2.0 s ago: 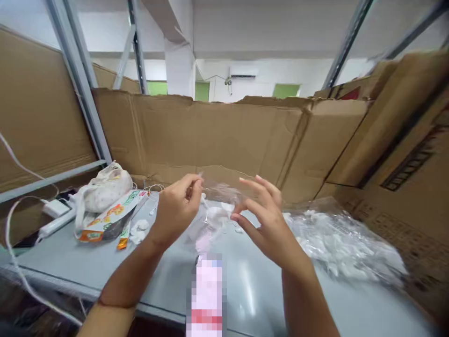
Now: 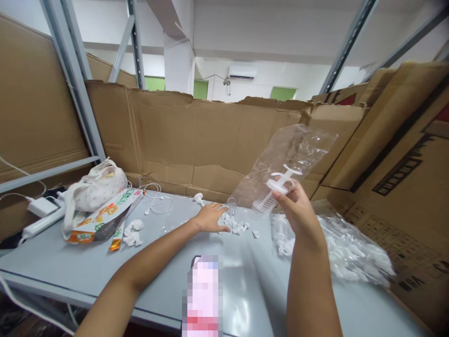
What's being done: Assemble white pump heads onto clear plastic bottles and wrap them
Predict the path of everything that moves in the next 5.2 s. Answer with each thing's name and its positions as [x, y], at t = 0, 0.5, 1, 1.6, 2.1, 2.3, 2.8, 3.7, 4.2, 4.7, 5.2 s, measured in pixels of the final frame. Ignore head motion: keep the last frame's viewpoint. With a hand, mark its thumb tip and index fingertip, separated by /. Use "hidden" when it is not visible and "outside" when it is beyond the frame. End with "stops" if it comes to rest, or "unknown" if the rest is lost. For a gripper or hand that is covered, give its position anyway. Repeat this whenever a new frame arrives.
clear plastic bag: [284, 168] [285, 168] [270, 174] [231, 207] [228, 211] [228, 214] [222, 217] [219, 221] [219, 218] [221, 217] [223, 215]
clear bottle with white pump head: [275, 190] [277, 187] [270, 192] [241, 214] [239, 218] stops
handful of small white plastic parts: [227, 221] [234, 225] [225, 212] [209, 186] [209, 188] [208, 190] [204, 193] [200, 192] [201, 195] [208, 204] [213, 207]
left hand: [230, 231]/[228, 210] [231, 237]/[230, 223] unknown
right hand: [273, 190]/[277, 179] [275, 188]/[278, 178] [267, 191]/[270, 182] [243, 224]/[239, 213] [240, 227]/[236, 215] [239, 227]/[235, 215] [237, 233]/[232, 221] stops

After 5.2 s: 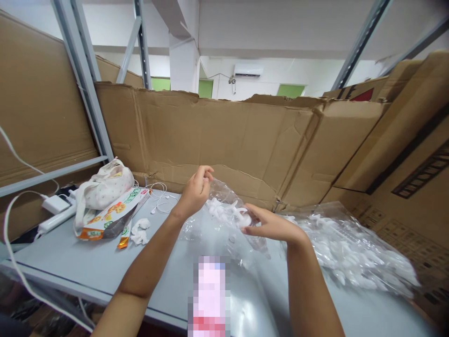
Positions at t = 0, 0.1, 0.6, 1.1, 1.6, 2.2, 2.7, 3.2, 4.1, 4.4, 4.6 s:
clear plastic bag: [230, 215] [230, 216] [236, 202] [246, 183] [250, 183] [246, 181] [264, 175] [262, 178] [258, 192] [254, 197] [240, 202]
clear bottle with white pump head: [244, 221] [245, 220] [250, 214] [253, 201] [255, 200] [258, 197] [270, 194] [268, 195] [269, 201] [266, 206] [254, 210]
handful of small white plastic parts: [219, 208] [220, 208] [227, 202] [239, 194] [238, 214] [243, 215] [248, 211] [248, 214] [250, 223] [251, 230] [244, 238]
small white plastic nozzle: hidden hidden hidden hidden hidden hidden hidden [237, 224] [235, 221] [224, 187] [223, 183]
left hand: [208, 180]/[213, 172] [211, 181]/[210, 170] [211, 177]/[209, 167] [230, 194]/[227, 197] [229, 193]/[227, 196] [230, 205]/[228, 206] [241, 242]/[245, 228] [237, 230]/[237, 231] [232, 226]/[233, 227] [223, 185]/[226, 186] [220, 180]/[222, 180]
right hand: [243, 230]/[239, 218] [244, 230]/[239, 217] [250, 223]/[246, 209] [251, 209]/[248, 191] [251, 208]/[249, 189] [254, 206]/[254, 190] [264, 198]/[266, 185] [262, 198]/[264, 187] [265, 197]/[262, 194] [260, 205]/[257, 198] [251, 216]/[245, 203]

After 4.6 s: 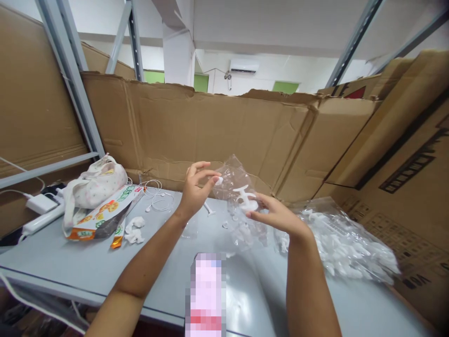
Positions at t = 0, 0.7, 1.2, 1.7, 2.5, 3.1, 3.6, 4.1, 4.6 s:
clear plastic bag: [236, 198] [237, 192] [219, 198] [229, 207] [230, 216] [230, 215] [225, 213] [219, 211] [229, 218]
clear bottle with white pump head: [250, 207] [244, 204] [223, 210] [236, 214] [237, 226] [237, 223] [232, 220] [224, 217] [234, 216]
handful of small white plastic parts: [240, 234] [226, 226] [200, 220] [216, 229] [212, 243] [212, 240] [208, 236] [201, 229] [220, 233]
left hand: [216, 176]/[218, 177] [225, 186]/[224, 181] [219, 182]/[217, 184] [219, 187]/[227, 176] [215, 188]/[219, 194] [212, 190]/[219, 198] [222, 191]/[218, 192] [220, 188]/[217, 183] [223, 202]/[232, 187]
right hand: [247, 212]/[241, 200] [243, 210]/[238, 190] [251, 185]/[248, 185] [257, 190]/[253, 181] [270, 199]/[260, 201] [270, 197]/[259, 199] [265, 198]/[256, 199] [247, 196]/[244, 193] [243, 198]/[242, 201]

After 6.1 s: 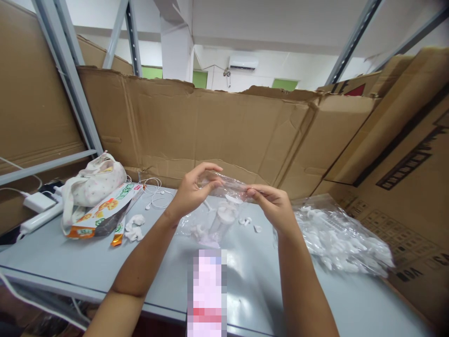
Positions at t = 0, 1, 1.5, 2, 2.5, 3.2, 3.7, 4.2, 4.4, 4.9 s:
clear plastic bag: [221, 210] [225, 214] [236, 203] [224, 185] [223, 169] [282, 214] [278, 226] [275, 226] [275, 226] hidden
clear bottle with white pump head: [225, 215] [231, 221] [243, 212] [220, 198] [233, 181] [289, 227] hidden hidden hidden hidden
handful of small white plastic parts: [201, 233] [211, 241] [222, 229] [198, 213] [217, 202] [276, 222] hidden hidden hidden hidden
left hand: [222, 183]/[221, 172] [219, 181]/[216, 175] [221, 192]/[221, 192] [207, 166]/[205, 171] [205, 163]/[201, 160] [192, 217]/[190, 208] [183, 232]/[185, 214] [183, 229]/[184, 210] [180, 232]/[183, 211] [211, 224]/[218, 218]
right hand: [249, 191]/[243, 190] [246, 191]/[240, 190] [264, 182]/[258, 179] [226, 208]/[231, 172] [233, 194]/[236, 183] [284, 212]/[288, 217] [276, 209]/[282, 208] unknown

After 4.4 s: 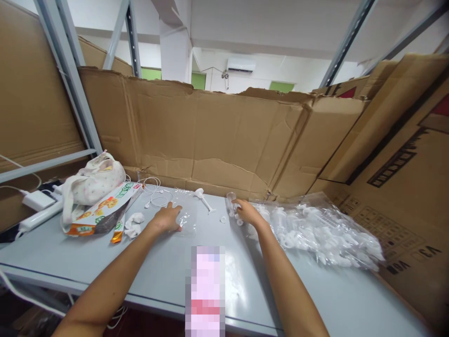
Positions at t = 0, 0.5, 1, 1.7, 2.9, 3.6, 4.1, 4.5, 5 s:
clear ribbed plastic bottle: [231, 202] [227, 208] [231, 196] [226, 197] [235, 194] [237, 195] [231, 198] stops
small white plastic cap: [222, 219] [222, 219] [222, 215] [212, 191] [216, 192] [218, 192] [218, 200] stops
left hand: [179, 230]/[182, 209] [209, 222]/[216, 216] [221, 217]/[223, 219] [219, 193]/[216, 193] [220, 194]/[221, 192] [221, 194]/[223, 192] [220, 202]/[224, 201] [219, 200]/[221, 197] [224, 202]/[223, 198]
right hand: [240, 209]/[231, 202] [235, 215]/[225, 201] [231, 201]/[232, 189] [219, 203]/[224, 190] [227, 202]/[230, 189] [228, 201]/[231, 189] [227, 204]/[226, 192] [228, 198]/[229, 193] [236, 191]/[235, 199]

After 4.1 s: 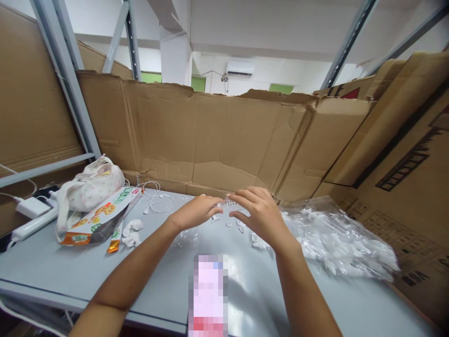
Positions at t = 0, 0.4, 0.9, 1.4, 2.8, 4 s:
clear ribbed plastic bottle: [234, 205] [235, 203] [236, 204] [240, 208] [242, 210] [246, 214]
small white plastic cap: [220, 206] [220, 201] [222, 203] hidden [223, 208] [228, 214]
left hand: [222, 208]/[226, 207] [220, 206]/[223, 202] [227, 208]/[225, 205] [225, 207]/[230, 211] [234, 217]/[226, 212] [236, 224]/[232, 218]
right hand: [229, 211]/[228, 197] [230, 205]/[231, 198] [239, 197]/[238, 206] [241, 194]/[251, 214] [247, 203]/[246, 204] [251, 198]/[254, 217]

